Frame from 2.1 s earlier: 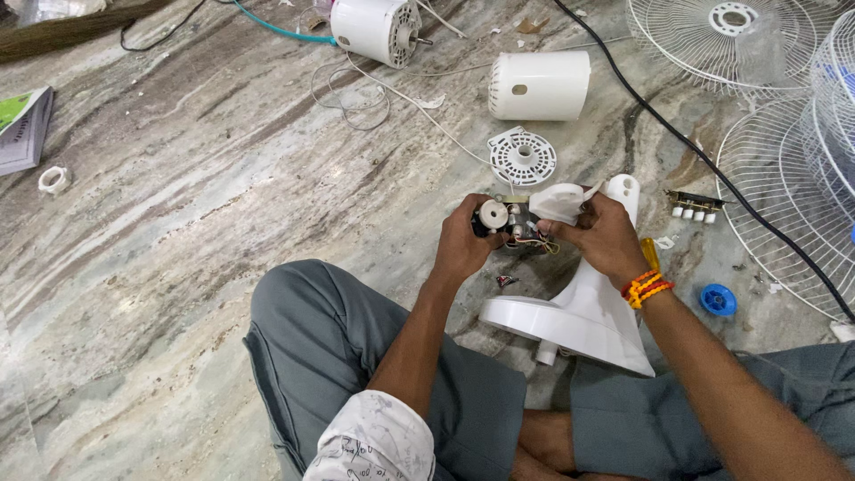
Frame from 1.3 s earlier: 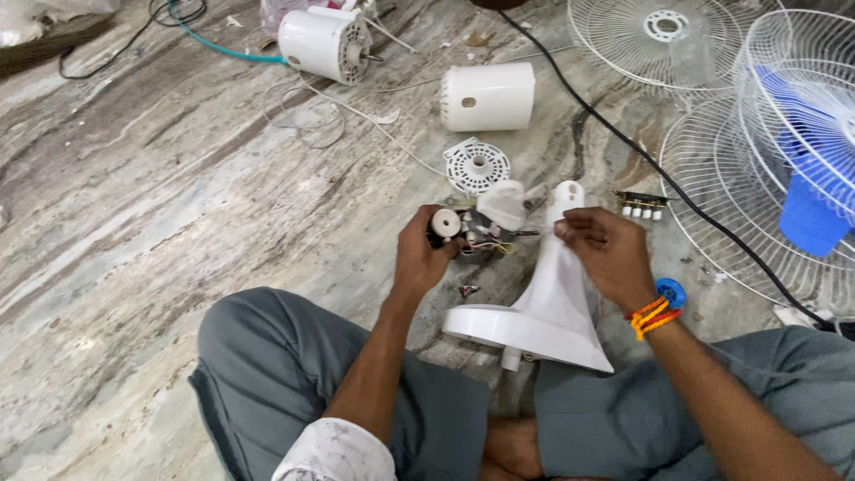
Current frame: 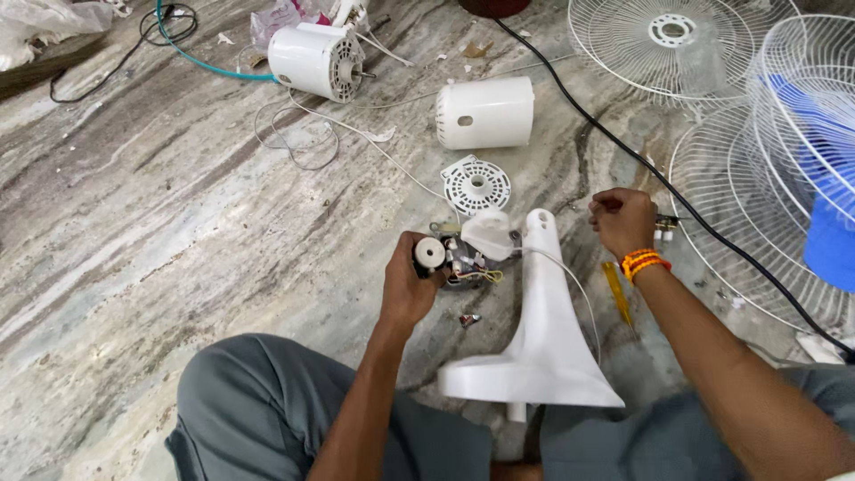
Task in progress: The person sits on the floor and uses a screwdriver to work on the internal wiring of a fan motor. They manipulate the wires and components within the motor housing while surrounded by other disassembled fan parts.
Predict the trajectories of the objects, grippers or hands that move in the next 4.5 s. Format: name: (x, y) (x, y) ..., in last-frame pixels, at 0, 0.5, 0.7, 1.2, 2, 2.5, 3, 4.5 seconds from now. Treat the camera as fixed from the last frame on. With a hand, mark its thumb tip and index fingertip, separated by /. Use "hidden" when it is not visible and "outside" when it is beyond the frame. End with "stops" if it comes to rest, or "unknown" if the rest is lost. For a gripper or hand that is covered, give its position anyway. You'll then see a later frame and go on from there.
left hand: (450, 271)/(432, 245) (447, 269)/(434, 244) (445, 268)/(435, 242) (447, 266)/(435, 241) (445, 279)/(438, 251) (450, 280)/(440, 246) (451, 280)/(442, 246) (452, 270)/(450, 250)
right hand: (595, 204)/(592, 204) (580, 198)/(583, 192) (582, 197)/(584, 195) (567, 174)/(570, 175) (456, 249)/(462, 238) (458, 252)/(471, 248) (459, 254)/(472, 252) (468, 259)/(479, 251)

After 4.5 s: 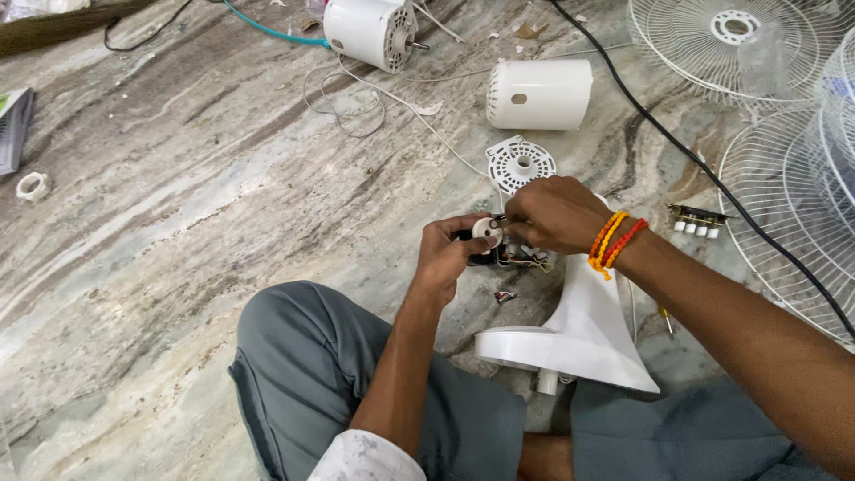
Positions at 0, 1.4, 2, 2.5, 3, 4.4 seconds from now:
fan motor assembly with white bracket: (508, 244) (505, 244) (499, 243) (508, 239) (504, 231) (486, 226)
left hand: (494, 244)/(493, 224) (485, 227)/(495, 215) (485, 229)/(486, 214) (488, 224)/(486, 215) (481, 218)/(481, 214) (463, 200)/(465, 206)
right hand: (514, 232)/(524, 226) (507, 233)/(516, 228) (495, 234)/(503, 230) (557, 164)/(550, 165) (687, 225)/(675, 222) (657, 273)/(652, 266)

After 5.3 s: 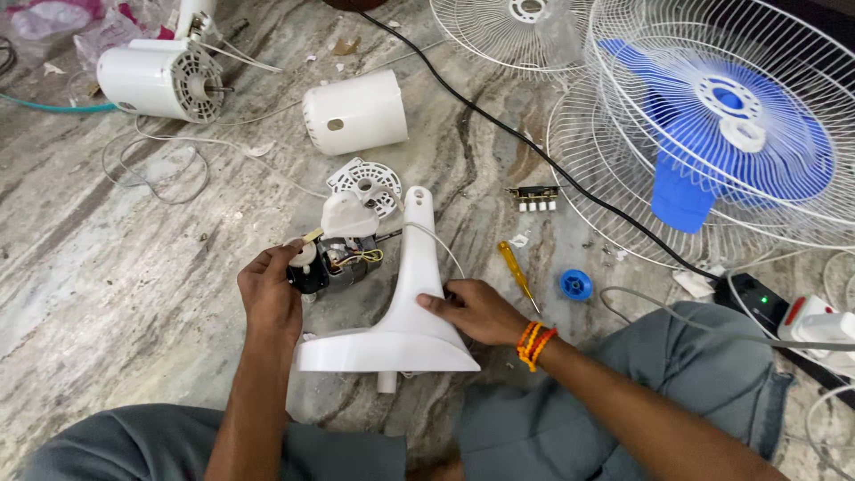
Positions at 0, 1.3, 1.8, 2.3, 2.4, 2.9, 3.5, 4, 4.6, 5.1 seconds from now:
fan motor assembly with white bracket: (337, 255) (308, 256) (309, 251) (302, 254) (278, 264) (302, 252) (301, 253) (303, 249) (300, 248) (300, 242)
white plastic fan base: (410, 314) (416, 315) (403, 280) (397, 176) (378, 224) (384, 287) (399, 300) stops
blue round knob: (574, 285) (574, 285) (574, 285) (574, 285) (574, 285) (574, 285) (561, 267) (554, 271) stops
left hand: (294, 244)/(295, 247) (269, 244)/(269, 251) (267, 242)/(267, 249) (260, 242)/(261, 249) (261, 243)/(260, 251) (256, 245)/(252, 253) (255, 244)/(253, 253) (258, 241)/(252, 249) (252, 249)/(240, 249) (245, 243)/(240, 242)
right hand: (423, 302)/(450, 317) (492, 265)/(505, 263) (470, 311)/(467, 306) (494, 231)/(487, 248) (479, 258)/(472, 268) (443, 308)/(457, 299) (547, 277)/(572, 261) (617, 250)/(628, 243) (822, 274)/(801, 275) (731, 332)/(678, 344)

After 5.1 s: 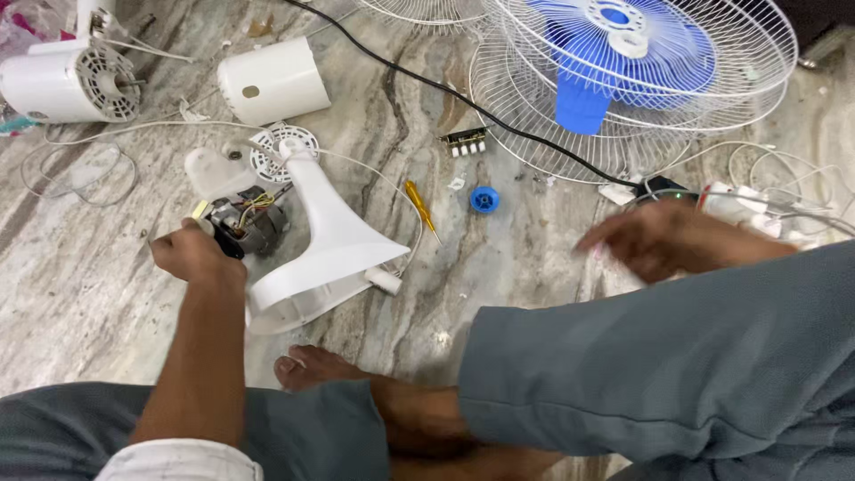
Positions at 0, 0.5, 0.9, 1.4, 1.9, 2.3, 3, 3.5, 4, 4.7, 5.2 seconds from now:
fan motor assembly with white bracket: (243, 223) (243, 216) (246, 232) (252, 236) (264, 232) (276, 224) (274, 221) (291, 226) (298, 228) (279, 208) (273, 203)
left hand: (186, 229)/(182, 230) (197, 225)/(189, 234) (194, 229)/(188, 235) (203, 235)/(203, 242) (214, 231)/(209, 238) (234, 220)/(243, 228) (231, 218)/(243, 223) (258, 223)/(258, 223) (258, 227)/(259, 224) (241, 208)/(242, 208) (259, 208)/(242, 198)
right hand: (619, 217)/(585, 240) (553, 269)/(530, 277) (553, 310)/(534, 309) (596, 343)/(576, 337) (537, 306)/(515, 306) (440, 207)/(437, 218) (445, 233)/(437, 237) (456, 249)/(449, 243) (453, 241)/(446, 234) (285, 181)/(276, 174) (266, 150)/(257, 150)

